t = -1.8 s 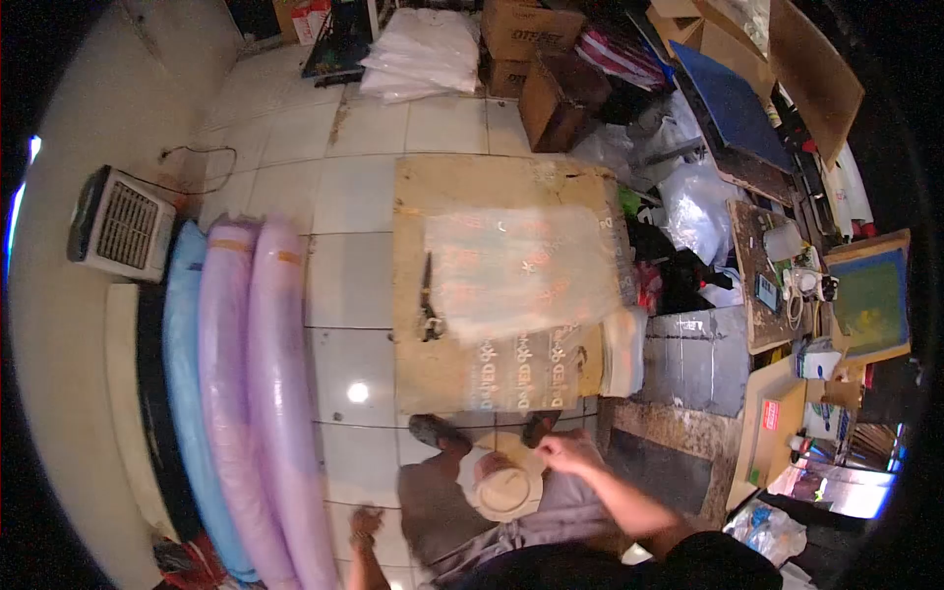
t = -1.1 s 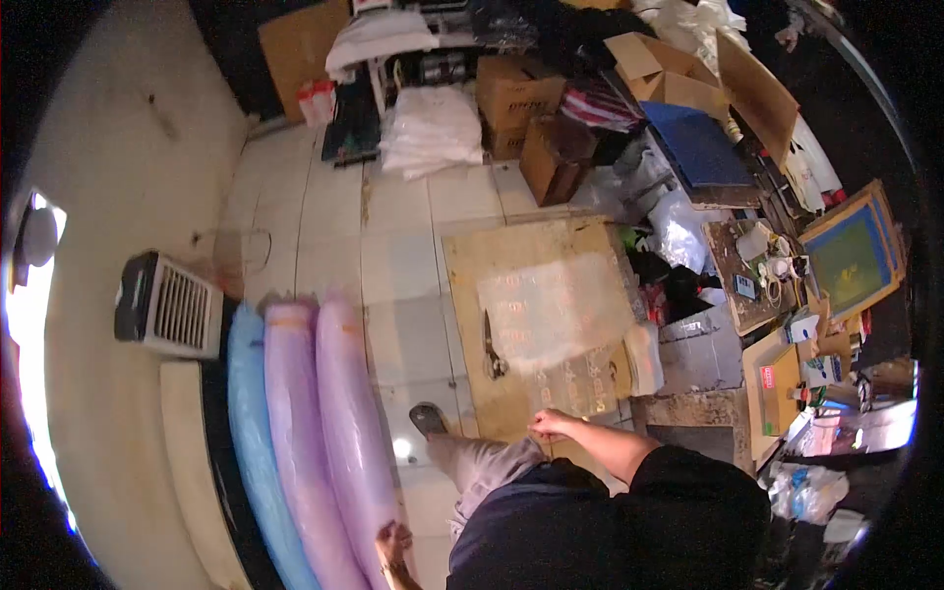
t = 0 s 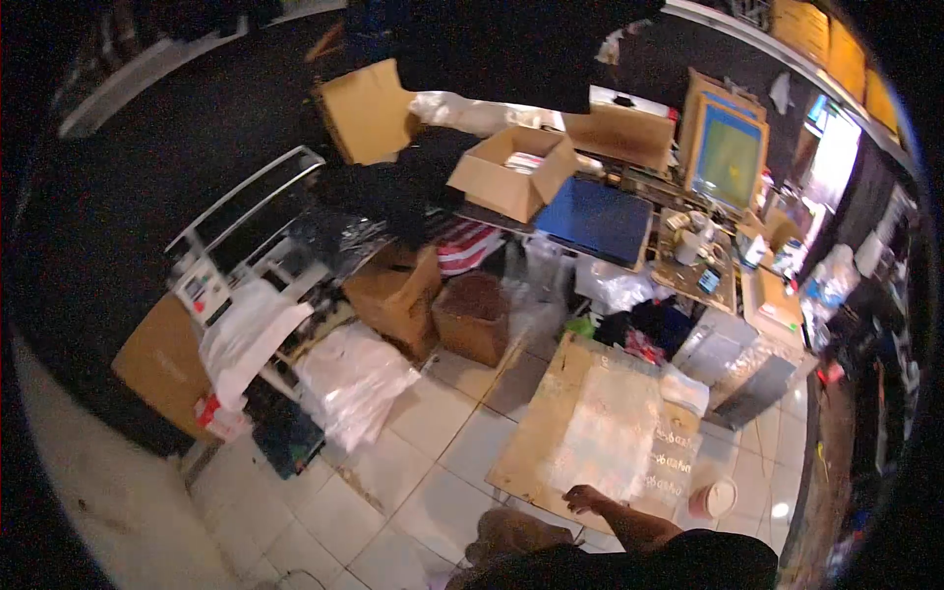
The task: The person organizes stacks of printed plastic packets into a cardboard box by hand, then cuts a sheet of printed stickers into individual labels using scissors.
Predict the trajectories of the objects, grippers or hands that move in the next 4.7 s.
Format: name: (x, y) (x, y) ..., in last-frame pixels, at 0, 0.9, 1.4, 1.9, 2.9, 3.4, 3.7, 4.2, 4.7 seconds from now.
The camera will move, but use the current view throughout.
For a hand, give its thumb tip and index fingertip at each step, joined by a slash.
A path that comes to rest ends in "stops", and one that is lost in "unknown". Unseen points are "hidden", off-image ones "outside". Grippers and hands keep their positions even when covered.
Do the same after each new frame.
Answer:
open cardboard box: (513, 173) (513, 173) (500, 202) (502, 195) (442, 380) (476, 464) (497, 460) (516, 453) (521, 432)
left hand: (415, 581)/(418, 582) (404, 347)/(403, 349) (474, 156)/(466, 152) (459, 170)/(460, 174) (404, 318)/(413, 324) (466, 381)/(478, 394) (525, 387)/(531, 398) (560, 385)/(566, 387) (588, 381)/(589, 379)
right hand: (563, 498)/(567, 502) (514, 303)/(516, 311) (536, 168)/(547, 174) (520, 195)/(524, 199) (425, 411)/(444, 401) (386, 474)/(411, 484) (430, 435)/(435, 447) (472, 506)/(462, 525) (471, 496)/(473, 502)

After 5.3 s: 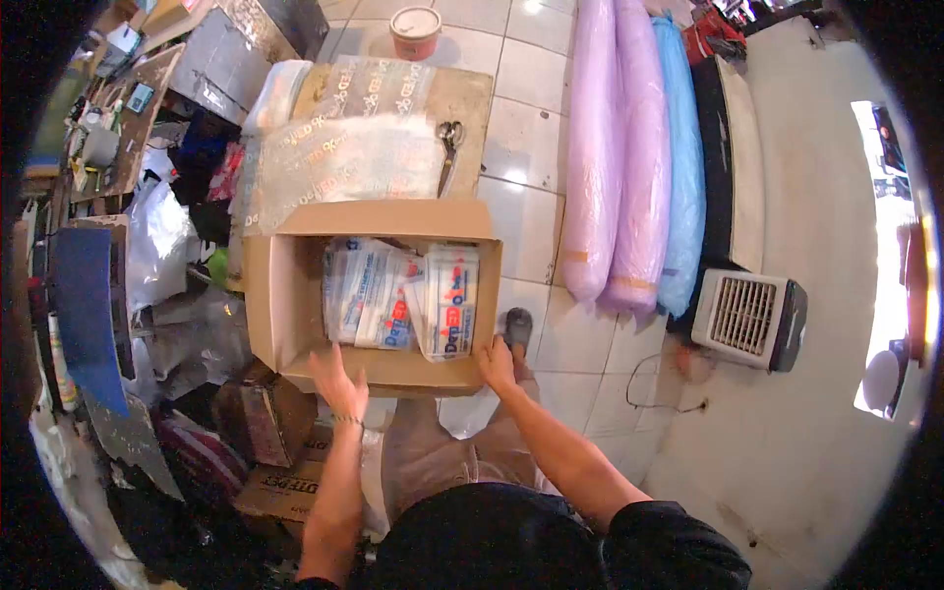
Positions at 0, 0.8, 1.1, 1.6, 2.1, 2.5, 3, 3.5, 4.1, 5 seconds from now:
open cardboard box: (376, 295) (387, 289) (381, 290) (377, 311) (394, 280) stops
stack of printed plastic packets: (450, 301) (450, 301) (450, 301) (450, 301) (450, 301) (450, 301) (450, 301) (450, 305) (448, 300) (539, 291)
left hand: (359, 368)/(331, 343) (444, 319)/(410, 345) (433, 245)/(403, 278) (446, 207)/(435, 231) (463, 181)/(446, 202) (501, 111)/(495, 115) (468, 153)/(469, 163) (454, 253)/(470, 273) (456, 259)/(466, 271) (560, 286)/(563, 301)
right hand: (477, 347)/(490, 335) (655, 230)/(649, 222) (547, 154)/(538, 145) (540, 98)/(532, 99) outside (449, 5)/(448, 9) (397, 181)/(393, 185) (458, 283)/(425, 281) (459, 284)/(434, 285) (424, 293)/(409, 301)

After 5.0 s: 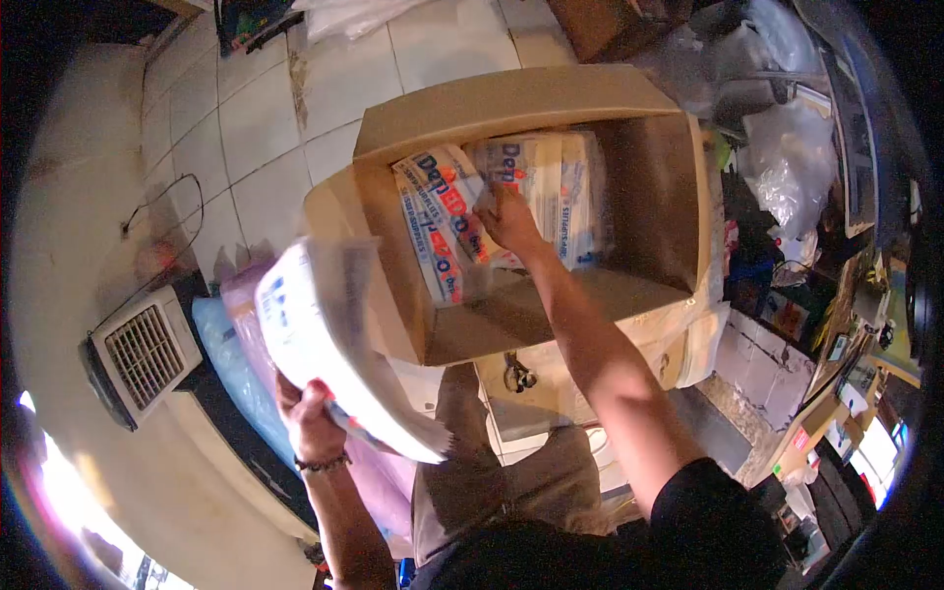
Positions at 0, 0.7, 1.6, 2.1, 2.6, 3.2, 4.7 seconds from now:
stack of printed plastic packets: (339, 347) (425, 265) (446, 225) (445, 219) (445, 219) hidden hidden
stack of printed plastic packets: (519, 184) (519, 184) (516, 197) (553, 203) (487, 239) (440, 216) (447, 224)
left hand: (318, 380)/(301, 342) (438, 299)/(403, 265) (480, 289)/(437, 249) (497, 277)/(457, 237) (485, 266)/(459, 239) (470, 278)/(445, 244) (565, 214)/(531, 195)
right hand: (480, 212)/(495, 190) (473, 229)/(480, 201) (516, 206)/(554, 190) (550, 212)/(563, 186) (504, 233)/(513, 202) (491, 219)/(508, 213) (570, 210)/(600, 196)

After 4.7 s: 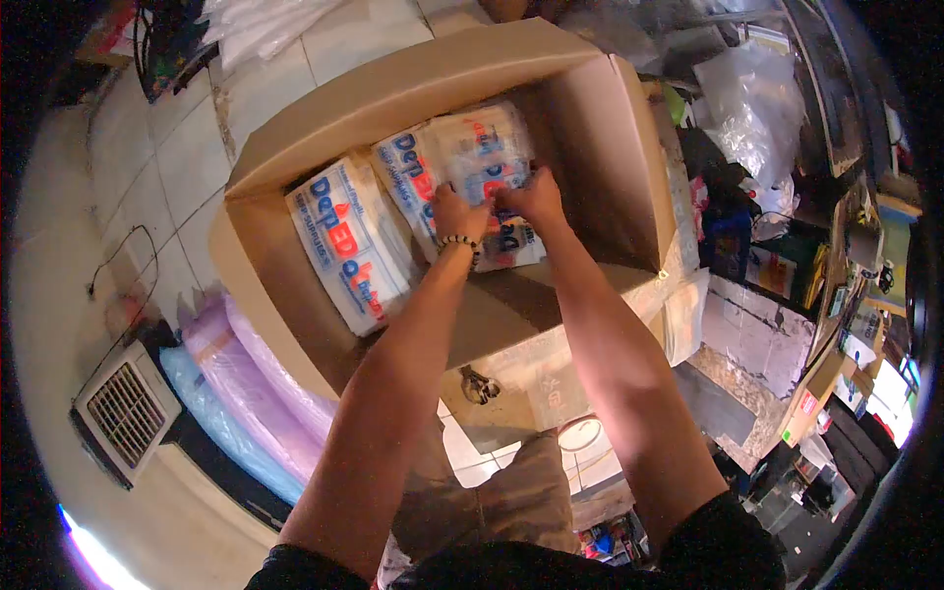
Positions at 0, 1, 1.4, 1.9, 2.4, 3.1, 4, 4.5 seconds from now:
stack of printed plastic packets: (484, 165) (490, 198) (468, 241) (442, 310) (430, 321) (469, 294) (383, 345) (356, 348)
single printed plastic packet: hidden (510, 194) (483, 225) (448, 263) (291, 292) (271, 504) (399, 288) (378, 314)
left hand: (491, 202)/(450, 187) (474, 208)/(447, 177) (456, 231)/(431, 182) (394, 279)/(377, 293) (264, 339)/(252, 328) (220, 482)/(220, 471) (362, 309)/(338, 263) (363, 350)/(307, 288)
right hand: (496, 196)/(531, 173) (515, 188)/(516, 173) (523, 190)/(515, 172) (498, 256)/(498, 213) (498, 276)/(500, 218) (534, 263)/(526, 210) (456, 301)/(451, 241) (396, 324)/(418, 242)

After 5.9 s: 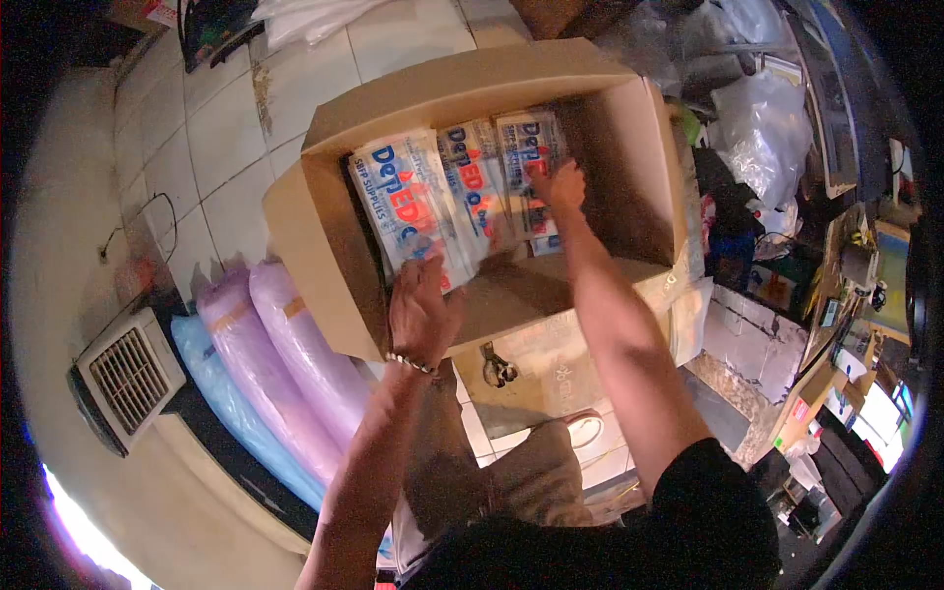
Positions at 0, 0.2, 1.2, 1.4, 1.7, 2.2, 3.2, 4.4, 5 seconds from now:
stack of printed plastic packets: (413, 206) (410, 208) (401, 213) (401, 213) (401, 213) (401, 213) (401, 213) (395, 212) (394, 208)
stack of printed plastic packets: (531, 174) (530, 174) (531, 178) (529, 178) (531, 177) (529, 176) (481, 183) (490, 187) (490, 187)
left hand: (455, 288)/(435, 246) (443, 263)/(419, 217) (432, 226)/(451, 214) (427, 228)/(450, 213) (424, 229)/(449, 213) (426, 230)/(449, 213) (424, 228)/(446, 206) (404, 251)/(388, 212) (427, 305)/(401, 261)
right hand: (524, 171)/(561, 162) (527, 182)/(554, 172) (533, 186)/(555, 178) (533, 187)/(552, 177) (533, 190)/(550, 168) (536, 191)/(551, 176) (488, 197)/(512, 161) (432, 222)/(445, 194) (407, 229)/(427, 198)

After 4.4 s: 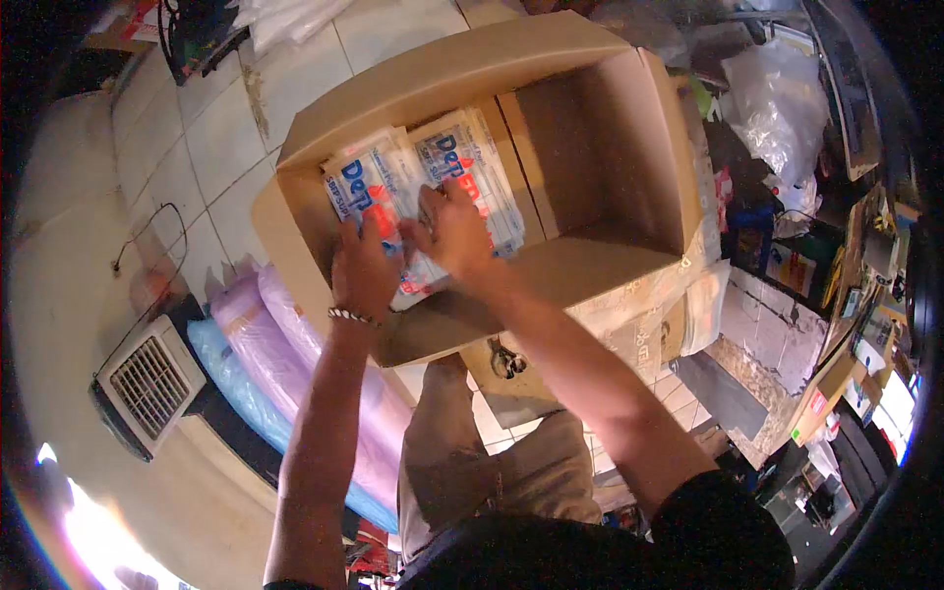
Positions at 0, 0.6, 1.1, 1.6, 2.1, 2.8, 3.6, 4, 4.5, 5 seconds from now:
stack of printed plastic packets: (381, 214) (377, 211) (380, 215) (472, 184) (472, 199) (460, 188) (477, 191) stops
left hand: (391, 254)/(372, 216) (417, 308)/(387, 266) (414, 318)/(388, 282) (423, 263)/(390, 217) (414, 268)/(384, 218) (432, 250)/(420, 192) (467, 438)/(461, 419) (553, 511)/(544, 495) (556, 532)/(544, 518) (560, 530)/(550, 522)
right hand: (418, 222)/(431, 191) (393, 232)/(411, 198) (382, 242)/(397, 195) (488, 194)/(500, 151) (487, 205)/(486, 162) (458, 203)/(493, 135) (701, 371)/(697, 384) (711, 416)/(706, 428) (652, 444)/(654, 444) (545, 281)/(562, 262)

